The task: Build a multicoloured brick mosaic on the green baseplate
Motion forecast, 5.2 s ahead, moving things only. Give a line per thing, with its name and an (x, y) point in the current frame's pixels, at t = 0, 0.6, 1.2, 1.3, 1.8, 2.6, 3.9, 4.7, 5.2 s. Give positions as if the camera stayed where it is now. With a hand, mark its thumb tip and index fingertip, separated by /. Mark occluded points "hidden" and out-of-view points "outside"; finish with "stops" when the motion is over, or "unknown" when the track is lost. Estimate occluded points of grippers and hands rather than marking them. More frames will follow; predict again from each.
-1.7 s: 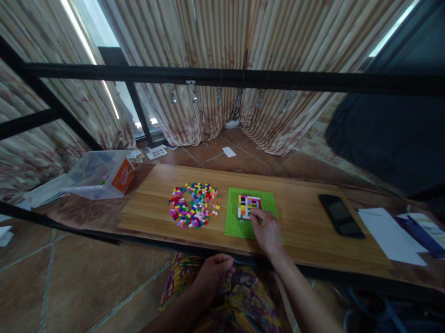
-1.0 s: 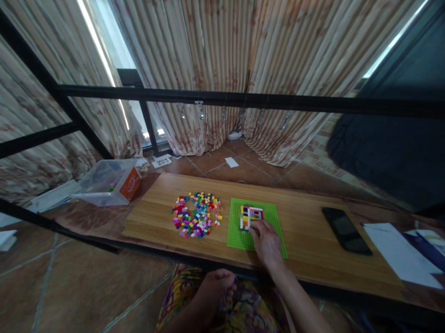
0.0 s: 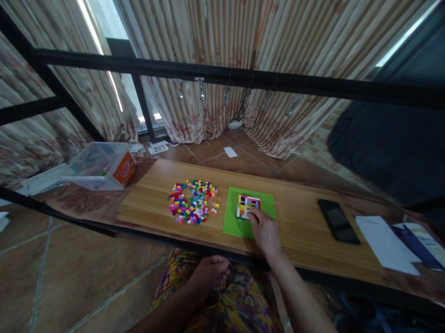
left hand: (231, 264)/(229, 268) (232, 263)/(230, 268) (233, 264)/(231, 267) (233, 262)/(231, 264) (233, 243)/(231, 244) (241, 241)/(240, 241) (228, 238)/(228, 236) (227, 240)/(227, 239) (193, 227)/(194, 223)
right hand: (251, 214)/(247, 212) (253, 212)/(253, 213) (250, 211)/(253, 212) (251, 210)/(253, 212) (236, 249)/(229, 241) (257, 230)/(250, 225) (256, 209)/(260, 206) (253, 209)/(255, 203) (238, 209)/(240, 199)

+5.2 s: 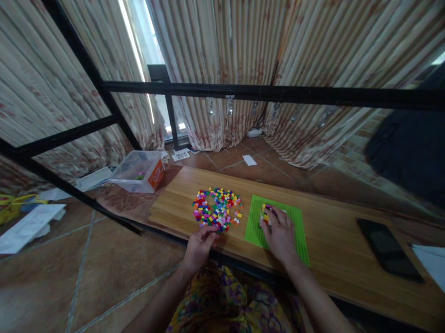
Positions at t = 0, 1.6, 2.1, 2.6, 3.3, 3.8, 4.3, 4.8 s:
small yellow brick: hidden hidden hidden hidden hidden (284, 268) (290, 227) (284, 223)
left hand: (218, 234)/(218, 230) (222, 248)/(221, 249) (228, 274)/(232, 273) (229, 285)/(234, 287) (227, 281)/(231, 283) (225, 274)/(229, 278) (228, 277)/(232, 278) (229, 277)/(234, 278)
right hand: (263, 220)/(264, 210) (267, 262)/(260, 258) unknown

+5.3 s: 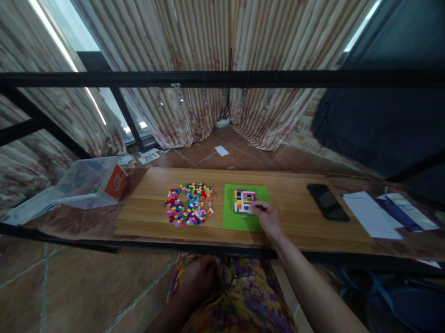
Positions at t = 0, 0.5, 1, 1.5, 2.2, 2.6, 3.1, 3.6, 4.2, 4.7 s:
small white brick: hidden hidden hidden hidden hidden hidden hidden (233, 210) (253, 207) (256, 208)
left hand: (211, 267)/(215, 272) (190, 238)/(169, 218) (201, 221)/(179, 200) (205, 213)/(188, 194) (210, 227)/(203, 201) (204, 217)/(200, 201) stops
right hand: (251, 205)/(251, 205) (229, 217)/(226, 213) (213, 214)/(210, 210) (213, 209)/(211, 208) (212, 208)/(209, 208) (217, 210)/(211, 210) (216, 210)/(211, 210) (236, 214)/(231, 214) (255, 208)/(253, 208) (256, 208)/(255, 206)

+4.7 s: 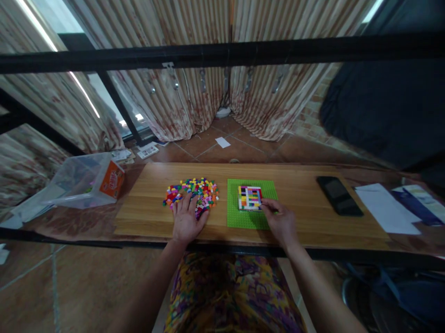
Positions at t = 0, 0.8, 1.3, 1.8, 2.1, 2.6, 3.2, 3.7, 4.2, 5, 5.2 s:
right hand: (262, 204)/(260, 203) (261, 203)/(262, 199) (262, 203)/(261, 200) (215, 207)/(211, 207) (214, 208)/(211, 211) (265, 208)/(262, 207) (261, 200)/(261, 201) (260, 200)/(262, 200) (250, 201)/(249, 201) (219, 200)/(215, 201) (226, 208)/(221, 209)

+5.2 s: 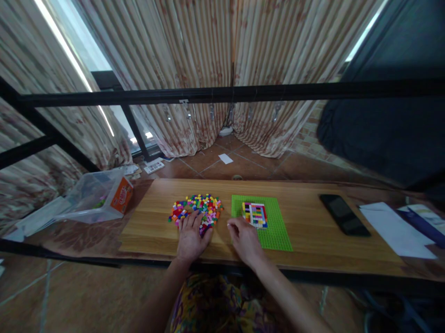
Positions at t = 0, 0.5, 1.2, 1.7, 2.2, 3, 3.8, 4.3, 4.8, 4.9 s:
right hand: (232, 225)/(227, 227) (269, 223)/(268, 222) (268, 222)/(267, 221) (267, 222)/(266, 220) (228, 215)/(223, 216) (240, 226)/(234, 227) (267, 223)/(265, 224) (268, 222)/(269, 216) stops

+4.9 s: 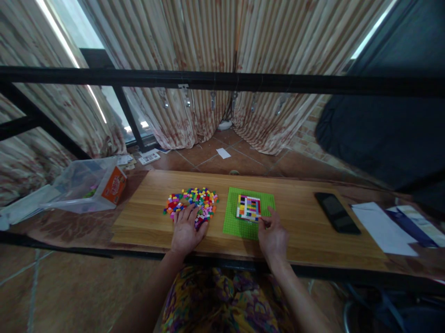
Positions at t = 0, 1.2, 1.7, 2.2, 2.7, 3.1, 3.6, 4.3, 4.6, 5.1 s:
small orange-red brick: hidden hidden hidden hidden hidden hidden hidden (229, 250) (243, 252) (263, 219)
left hand: (205, 222)/(201, 210) (205, 222)/(201, 209) (205, 223)/(200, 210) (202, 223)/(198, 210) (167, 210)/(167, 204) (174, 211)/(175, 209) (165, 213)/(169, 209) (226, 248)/(229, 244) (246, 252)/(244, 248) (203, 231)/(200, 227)
right hand: (262, 218)/(265, 209) (259, 214)/(258, 213) (254, 205)/(256, 198) (239, 213)/(239, 200) (248, 218)/(247, 207) (248, 231)/(246, 222) (256, 239)/(253, 231) (235, 261)/(229, 251) (247, 257)/(240, 251) (268, 223)/(262, 222)

